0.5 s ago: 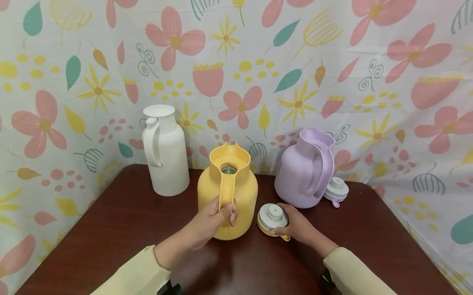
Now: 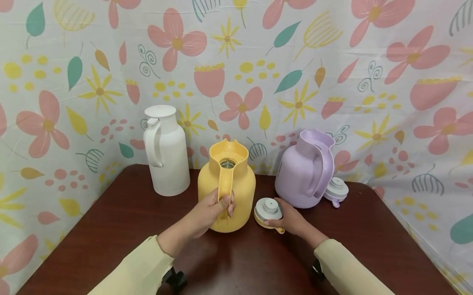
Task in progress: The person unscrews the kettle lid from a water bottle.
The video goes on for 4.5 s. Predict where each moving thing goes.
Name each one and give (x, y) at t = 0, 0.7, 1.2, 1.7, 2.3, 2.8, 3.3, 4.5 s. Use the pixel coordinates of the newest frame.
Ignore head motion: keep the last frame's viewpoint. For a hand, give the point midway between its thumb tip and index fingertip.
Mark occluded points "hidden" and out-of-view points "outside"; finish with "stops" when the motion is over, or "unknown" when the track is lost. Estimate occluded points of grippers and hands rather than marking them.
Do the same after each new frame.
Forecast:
yellow thermos kettle: (226, 188) (227, 181) (227, 175) (227, 171) (226, 166) stops
yellow and white kettle lid: (268, 213) (264, 203) (263, 196) (260, 191) (258, 184) stops
left hand: (240, 201) (240, 190) (240, 182) (239, 175) (236, 166) (236, 165) (236, 165) (195, 195)
right hand: (278, 211) (277, 202) (274, 195) (269, 191) (267, 184) (269, 183) (269, 182) (251, 210)

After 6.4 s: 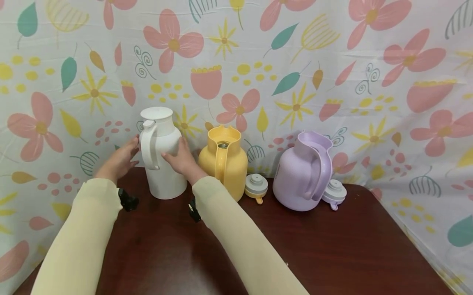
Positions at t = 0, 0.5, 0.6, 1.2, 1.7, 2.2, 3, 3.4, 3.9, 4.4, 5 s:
white thermos kettle: (163, 158) (162, 158) (163, 159) (160, 165) (159, 173) (160, 182) (168, 200) (176, 207) (190, 214) (208, 218) (228, 219)
white kettle lid: (157, 113) (156, 113) (155, 114) (153, 118) (151, 125) (151, 132) (160, 148) (171, 154) (186, 160) (209, 163) (232, 165)
left hand: (146, 135) (148, 139) (148, 139) (146, 147) (144, 155) (143, 164) (148, 187) (157, 195) (172, 203) (191, 206) (211, 204)
right hand: (181, 143) (181, 146) (182, 146) (181, 151) (181, 159) (185, 170) (196, 184) (207, 192) (222, 199) (241, 205) (260, 209)

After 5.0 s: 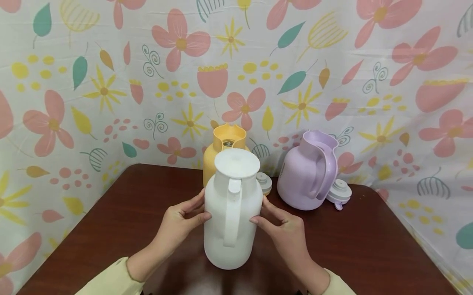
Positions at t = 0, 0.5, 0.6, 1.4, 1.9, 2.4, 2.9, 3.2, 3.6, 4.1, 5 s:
left hand: (216, 201) (220, 202) (220, 202) (242, 200) (256, 214) (252, 214) (252, 214) (252, 213) (252, 213) (252, 211) (247, 209)
right hand: (264, 206) (268, 210) (268, 210) (268, 206) (268, 206) (265, 169) (254, 157) (246, 158) stops

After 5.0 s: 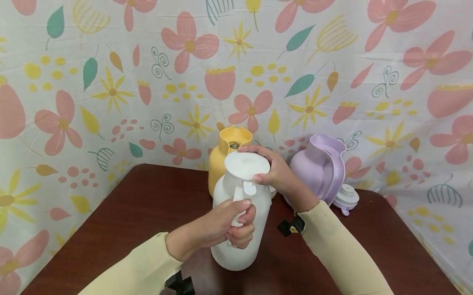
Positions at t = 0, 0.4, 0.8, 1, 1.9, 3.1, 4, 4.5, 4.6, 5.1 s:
right hand: (253, 164) (254, 157) (260, 169) (259, 171) (268, 164) (255, 165) (253, 163) (254, 161) (256, 159) (270, 158)

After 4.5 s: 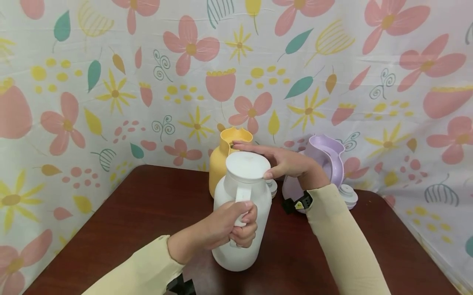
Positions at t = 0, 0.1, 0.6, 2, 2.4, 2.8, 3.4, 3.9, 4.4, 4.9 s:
right hand: (255, 160) (256, 159) (270, 158) (256, 164) (258, 163) (263, 144) (262, 163) (254, 161) stops

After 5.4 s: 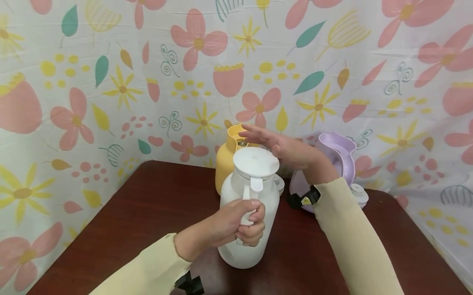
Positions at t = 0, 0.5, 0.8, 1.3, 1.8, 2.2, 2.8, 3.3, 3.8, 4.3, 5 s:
right hand: (263, 136) (275, 151) (269, 157) (264, 160) (263, 161) (268, 145) (269, 159) (264, 160) (263, 159) (264, 161) (285, 141)

